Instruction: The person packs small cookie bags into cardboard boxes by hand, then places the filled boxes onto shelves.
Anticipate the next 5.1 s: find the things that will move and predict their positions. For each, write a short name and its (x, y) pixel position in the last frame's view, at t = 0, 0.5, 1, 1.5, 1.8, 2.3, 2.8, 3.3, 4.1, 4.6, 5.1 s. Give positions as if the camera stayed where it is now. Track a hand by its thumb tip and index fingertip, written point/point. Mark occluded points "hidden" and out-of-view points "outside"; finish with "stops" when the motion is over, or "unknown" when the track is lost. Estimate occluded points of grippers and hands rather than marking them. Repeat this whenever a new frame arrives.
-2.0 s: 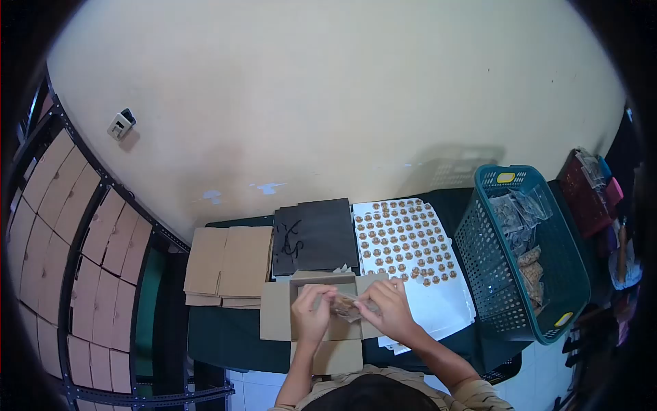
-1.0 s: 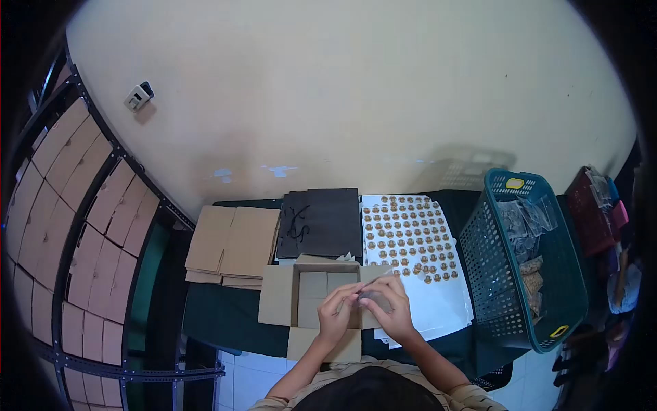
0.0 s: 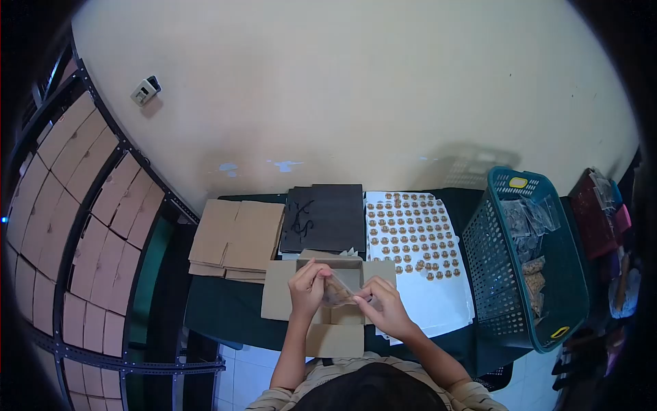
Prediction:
clear cookie bag with round label: (338, 291) (340, 308) (329, 285) (317, 303) stops
clear zip bag of square cookies: hidden hidden hidden hidden hidden hidden (533, 267) (513, 273) (567, 290) (481, 313) (425, 318)
left hand: (324, 269)/(326, 272) (327, 256)/(339, 265) (318, 293)/(316, 285) (288, 304)/(282, 296) (299, 307)/(295, 300) (350, 291)/(350, 285) (398, 289)/(401, 285) (427, 316)/(426, 310) (492, 328)/(488, 321) (475, 338)/(472, 340) (420, 320)/(421, 316)
right hand: (357, 302)/(363, 300) (348, 319)/(338, 310) (329, 300)/(327, 293) (317, 308)/(324, 301) (313, 307)/(329, 303) (444, 274)/(445, 264) (560, 288)/(560, 284) (513, 279)/(516, 273) (570, 299)/(564, 287) (488, 345)/(482, 337) (451, 350)/(442, 344)

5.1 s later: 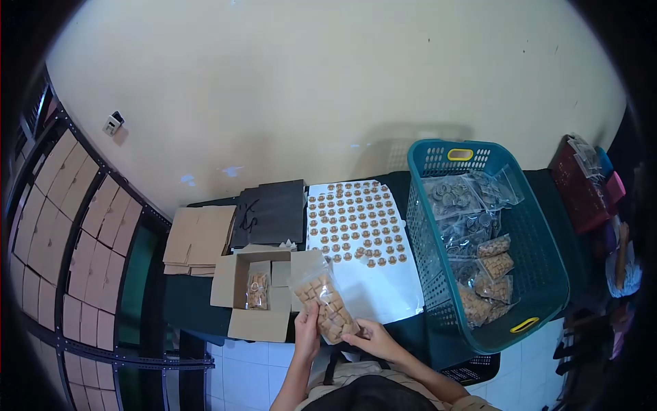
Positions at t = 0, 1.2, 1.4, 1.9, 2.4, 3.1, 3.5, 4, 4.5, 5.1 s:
clear zip bag of square cookies: (324, 302) (246, 269) (249, 270) (262, 271) (257, 274) (249, 271) (247, 270) (249, 268) (253, 267) (248, 264)
round brown logo sticker: (371, 263) (372, 262) (374, 264) (258, 277) (244, 280) (242, 280) (241, 277) (243, 277) (248, 274) (242, 272)
left hand: (313, 303)/(322, 300) (239, 275)/(243, 271) (242, 276)/(245, 271) (252, 278)/(258, 271) (246, 281)/(251, 283) (243, 283)/(247, 274) (239, 275)/(246, 274) (244, 273)/(249, 272) (249, 279)/(251, 274) (239, 266)/(241, 275)
right hand: (345, 338)/(342, 331) (374, 264)/(375, 263) (376, 261)/(378, 262) (266, 275)/(270, 266) (251, 282)/(256, 275) (242, 275)/(257, 256) (240, 281)/(250, 261) (242, 280)/(251, 261) (247, 266)/(253, 259) (244, 273)/(251, 259)

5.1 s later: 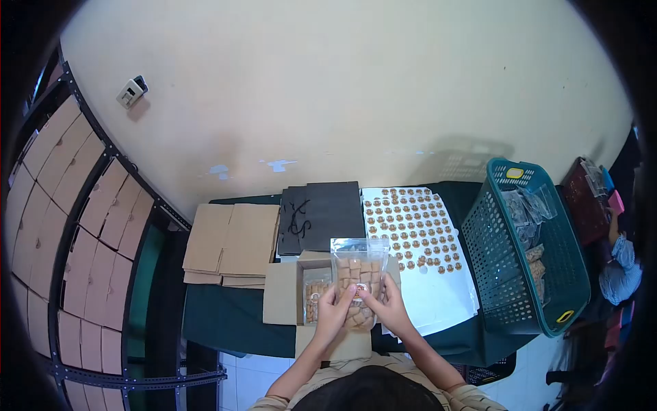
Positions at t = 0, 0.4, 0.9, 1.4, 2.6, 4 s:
clear zip bag of square cookies: (359, 282) (365, 282) (362, 287) (362, 292) (333, 298) (307, 287)
left hand: (352, 285)/(353, 295) (363, 296)/(362, 289) (360, 305)/(361, 288) (337, 275)/(339, 273) (315, 280)/(315, 279) (276, 266)/(279, 266)
right hand: (363, 293)/(367, 275) (369, 298)/(372, 272) (370, 287)/(367, 277) (355, 306)/(364, 280) (362, 298)/(369, 297) (366, 295)/(371, 294)

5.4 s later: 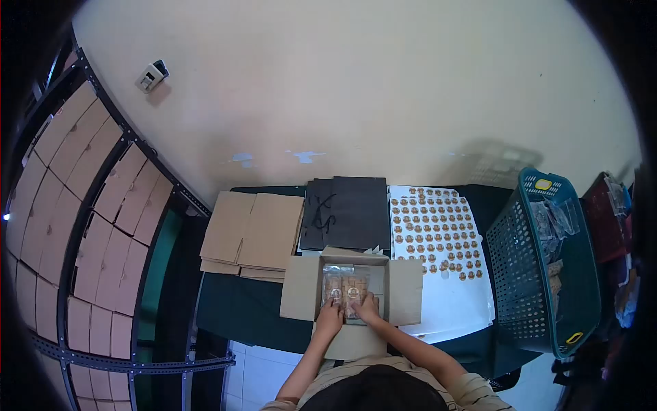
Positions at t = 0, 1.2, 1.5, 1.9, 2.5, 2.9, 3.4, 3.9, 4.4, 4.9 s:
clear zip bag of square cookies: hidden hidden hidden (571, 295) (533, 298) (552, 277) (563, 312) (489, 300) (438, 310) (387, 297)
left hand: (343, 311)/(338, 302) (354, 312)/(351, 291) (396, 292)/(392, 276) (471, 313)/(472, 303) (468, 327)/(468, 319) (476, 331)/(474, 323) (540, 345)/(537, 323) (498, 330)/(492, 324) (448, 321)/(443, 311) (394, 308)/(389, 299)
right hand: (349, 305)/(367, 293) (419, 313)/(415, 307) (540, 306)/(538, 307) (582, 293)/(579, 292) (527, 325)/(529, 318) (552, 283)/(554, 269) (566, 324)/(570, 308) (499, 342)/(494, 331) (454, 343)/(446, 335) (459, 284)/(465, 277)

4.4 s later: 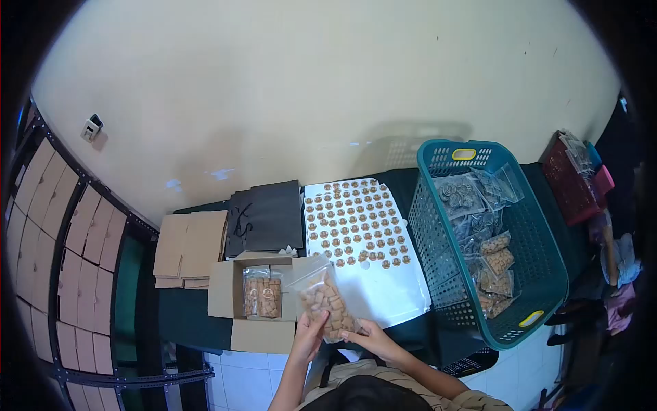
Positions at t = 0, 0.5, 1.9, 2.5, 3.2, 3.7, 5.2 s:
clear zip bag of square cookies: (322, 302) (274, 291) (263, 281) (272, 287) (258, 282) stops
round brown logo sticker: (386, 264) (386, 264) (343, 262) (261, 295) stops
left hand: (324, 312)/(325, 303) (273, 301)/(274, 293) (256, 287)/(262, 280) (257, 295)/(266, 293) (255, 296)/(259, 284) (253, 296)/(260, 285) (255, 293)/(260, 289)
right hand: (343, 335)/(339, 326) (383, 272)/(389, 265) (341, 266)/(342, 265) (268, 297)/(277, 284) (260, 294)/(273, 279) (259, 290)/(270, 274) (257, 291)/(265, 276)

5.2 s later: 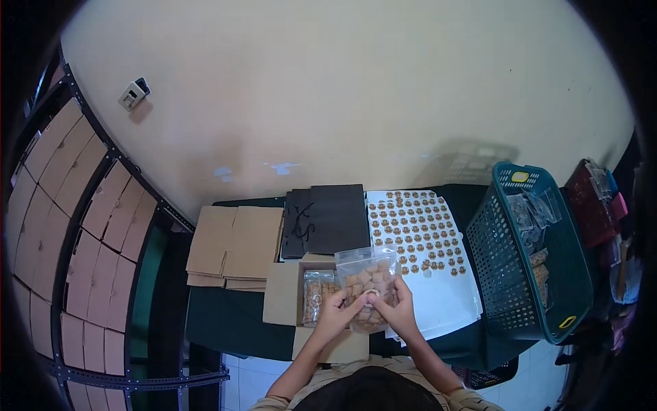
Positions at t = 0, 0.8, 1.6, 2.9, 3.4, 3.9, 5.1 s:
clear zip bag of square cookies: (369, 289) (371, 290) (371, 288) (369, 290) (370, 290) (370, 292) (352, 296)
left hand: (364, 299)/(365, 295) (369, 298)/(366, 295) (369, 299)/(368, 290) (362, 294)/(366, 295) (359, 295)/(364, 293) (344, 273)/(350, 270) (344, 280)/(344, 279)

